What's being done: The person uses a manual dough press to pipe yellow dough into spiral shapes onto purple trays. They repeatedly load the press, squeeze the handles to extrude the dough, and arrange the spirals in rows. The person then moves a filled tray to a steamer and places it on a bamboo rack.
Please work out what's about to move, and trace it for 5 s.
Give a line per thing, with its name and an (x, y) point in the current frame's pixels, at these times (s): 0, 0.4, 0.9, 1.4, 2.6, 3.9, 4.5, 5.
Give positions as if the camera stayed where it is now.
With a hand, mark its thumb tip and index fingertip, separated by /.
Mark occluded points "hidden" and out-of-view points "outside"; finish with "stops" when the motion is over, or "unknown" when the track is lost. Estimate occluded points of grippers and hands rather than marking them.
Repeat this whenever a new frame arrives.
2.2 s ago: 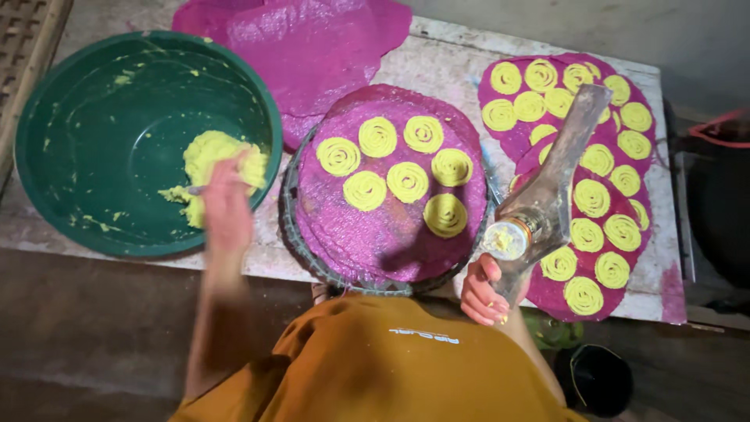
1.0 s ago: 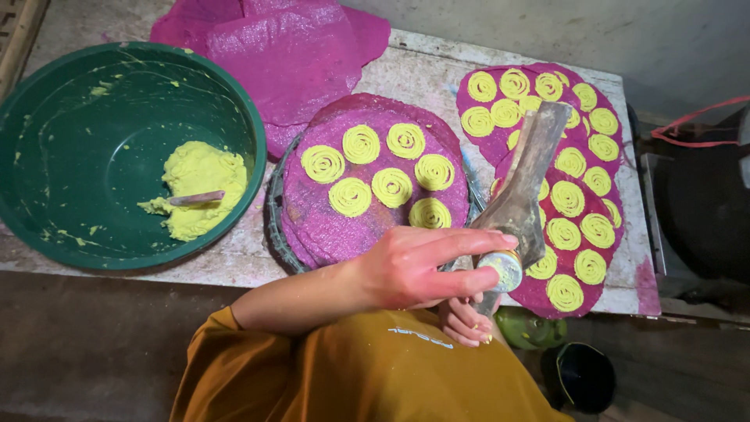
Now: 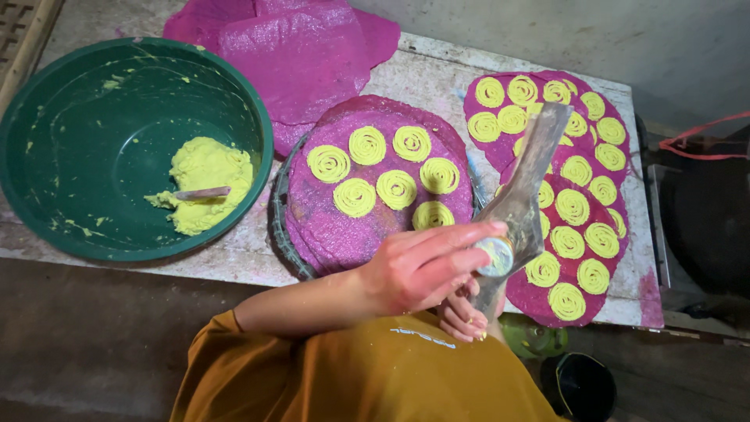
wooden dough press with copper barrel: (516, 217) (531, 222) (481, 221) (448, 193) (439, 192) (461, 202) (402, 196) (492, 205)
left hand: (472, 268)/(481, 250) (461, 248)/(462, 229) (428, 206)/(439, 183) (380, 216)/(430, 167) (342, 112)/(370, 127) (370, 114)/(400, 130) (307, 107)/(339, 123) (417, 108)/(442, 127)
right hand: (485, 290)/(484, 310) (490, 276)/(478, 288) (496, 287)/(437, 248) (519, 246)/(473, 238) (487, 219)/(484, 251) (510, 229)/(503, 266) (452, 223)/(449, 260) (541, 242)/(528, 274)

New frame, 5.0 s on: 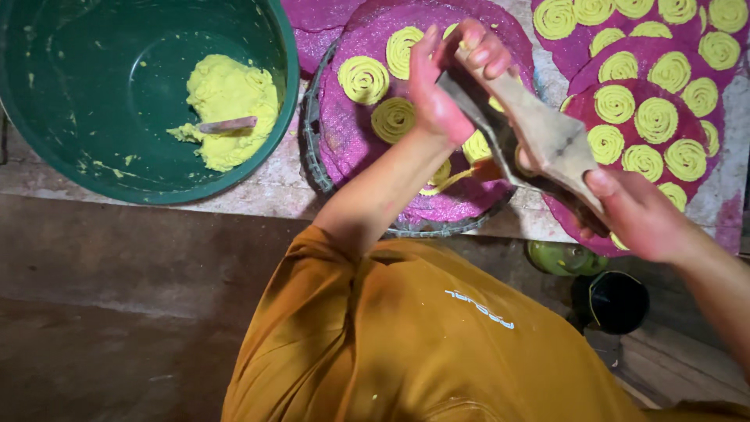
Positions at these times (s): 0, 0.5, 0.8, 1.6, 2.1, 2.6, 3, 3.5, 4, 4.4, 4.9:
wooden dough press with copper barrel: (537, 141) (589, 153) (569, 132) (456, 117) (443, 163) (556, 191) (603, 154) (572, 115) (622, 140) (661, 132) (657, 108)
left hand: (433, 28)/(468, 50) (501, 16)/(536, 40) (475, 3)/(503, 35) (329, 7)/(366, 40) (303, 64)/(348, 86) (461, 69)/(496, 99) (522, 20)/(574, 49) (486, 140)/(486, 116) (479, 126)/(485, 106) (483, 127)/(487, 110) (300, 87)/(294, 63)
right hand: (599, 176)/(580, 214) (654, 202)/(608, 231) (617, 177)/(602, 206) (510, 145)/(506, 169) (505, 186)/(503, 216) (615, 228)/(578, 251) (641, 204)/(600, 219) (608, 161)/(583, 177) (638, 188)/(588, 189) (669, 183)/(620, 163) (669, 160)/(616, 160)

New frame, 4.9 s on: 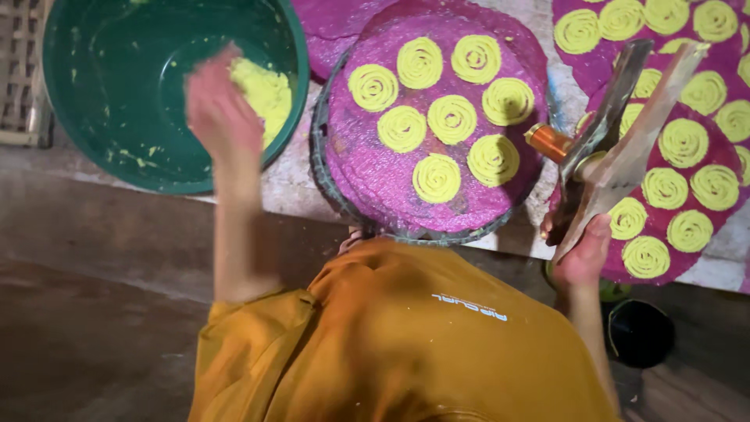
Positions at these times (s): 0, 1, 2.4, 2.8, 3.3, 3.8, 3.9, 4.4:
wooden dough press with copper barrel: (609, 162) (388, 138) (408, 120) (382, 149) (379, 112) (412, 151) (432, 142) (446, 85)
left hand: (247, 92)/(244, 68) (269, 73)/(304, 93) (282, 50)/(317, 70) (253, 75)/(291, 98) (250, 32)/(289, 57) (296, 75)/(325, 100) (320, 66)/(345, 91) outside
right hand: (610, 219)/(566, 209) (437, 149)/(455, 171) (458, 133)/(477, 165) (441, 158)/(454, 188) (429, 126)/(444, 152) (471, 163)/(485, 196) (488, 155)/(501, 187) (501, 110)/(507, 147)

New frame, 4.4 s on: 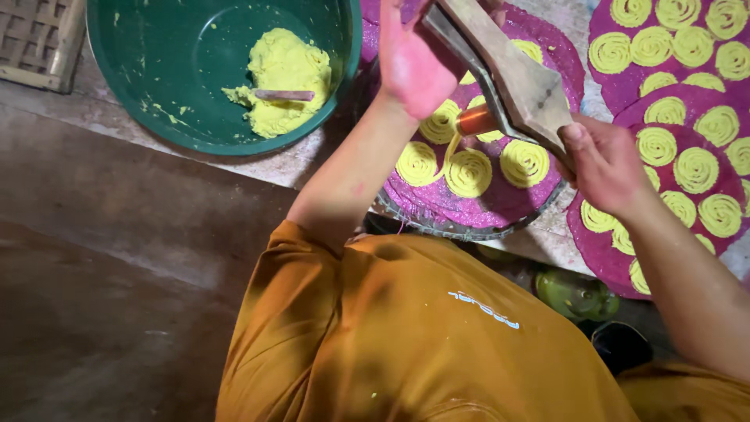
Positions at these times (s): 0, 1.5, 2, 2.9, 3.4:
wooden dough press with copper barrel: (518, 94) (593, 148) (630, 167) (609, 95) outside
left hand: outside (401, 182)/(404, 172) (401, 195)/(418, 174) (400, 190)/(421, 173) (393, 181)/(405, 153)
right hand: (568, 123)/(566, 160) (616, 206)/(568, 206) (637, 229)/(582, 225) (617, 139)/(582, 149) outside

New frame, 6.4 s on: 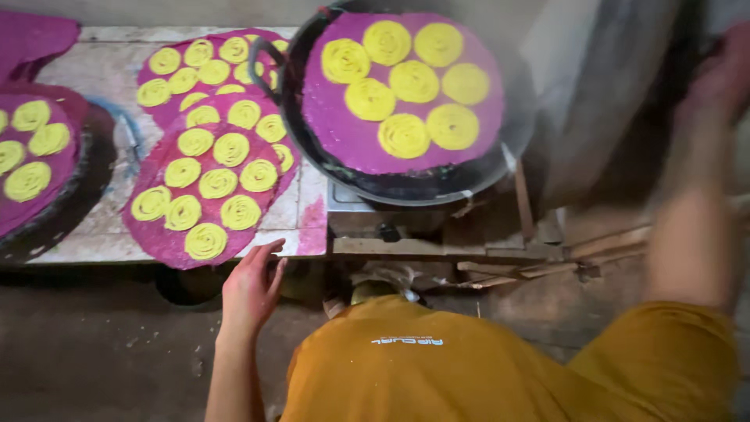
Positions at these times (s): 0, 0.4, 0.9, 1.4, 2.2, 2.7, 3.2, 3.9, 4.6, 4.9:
large gray metal wok lid: hidden (558, 114) (583, 147) (598, 153) (598, 153) (598, 153) hidden hidden hidden hidden
dark steamer basket with string handles: (402, 117) (402, 117) (402, 117) (402, 117) (389, 172) (403, 227) (241, 365) outside outside outside
purple sheet with eight yellow spirals: (403, 90) (403, 90) (403, 90) (403, 90) (391, 148) (400, 150) (197, 288) outside hidden outside
left hand: (285, 263)/(282, 242) (288, 270)/(284, 251) (282, 225)/(280, 211) (266, 88)/(299, 107) outside outside unknown

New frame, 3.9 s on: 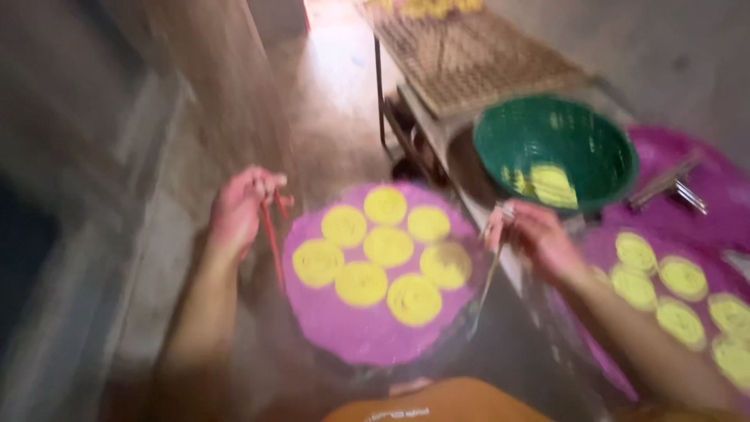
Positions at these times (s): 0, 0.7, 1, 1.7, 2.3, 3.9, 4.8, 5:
dark steamer basket with string handles: (384, 291) (397, 68) (448, 48) (509, 35) (517, 80) stops
purple sheet with eight yellow spirals: (382, 267) (400, 54) (452, 38) (516, 32) (564, 98) (406, 33) stops
round dark woven lattice tray: hidden hidden hidden hidden (501, 91) (536, 157) (598, 198) (644, 246)
left hand: (267, 184)/(275, 191) outside outside outside (519, 66)/(520, 60) (466, 98)/(469, 100) (550, 72)/(557, 80) (527, 83)/(537, 64)
right hand: (510, 218)/(495, 223) (538, 42)/(522, 40) (586, 36)/(577, 41) (640, 103)/(632, 104) (633, 130)/(642, 134) (605, 183)/(628, 187) (630, 224)/(628, 224) (649, 275)/(653, 287)

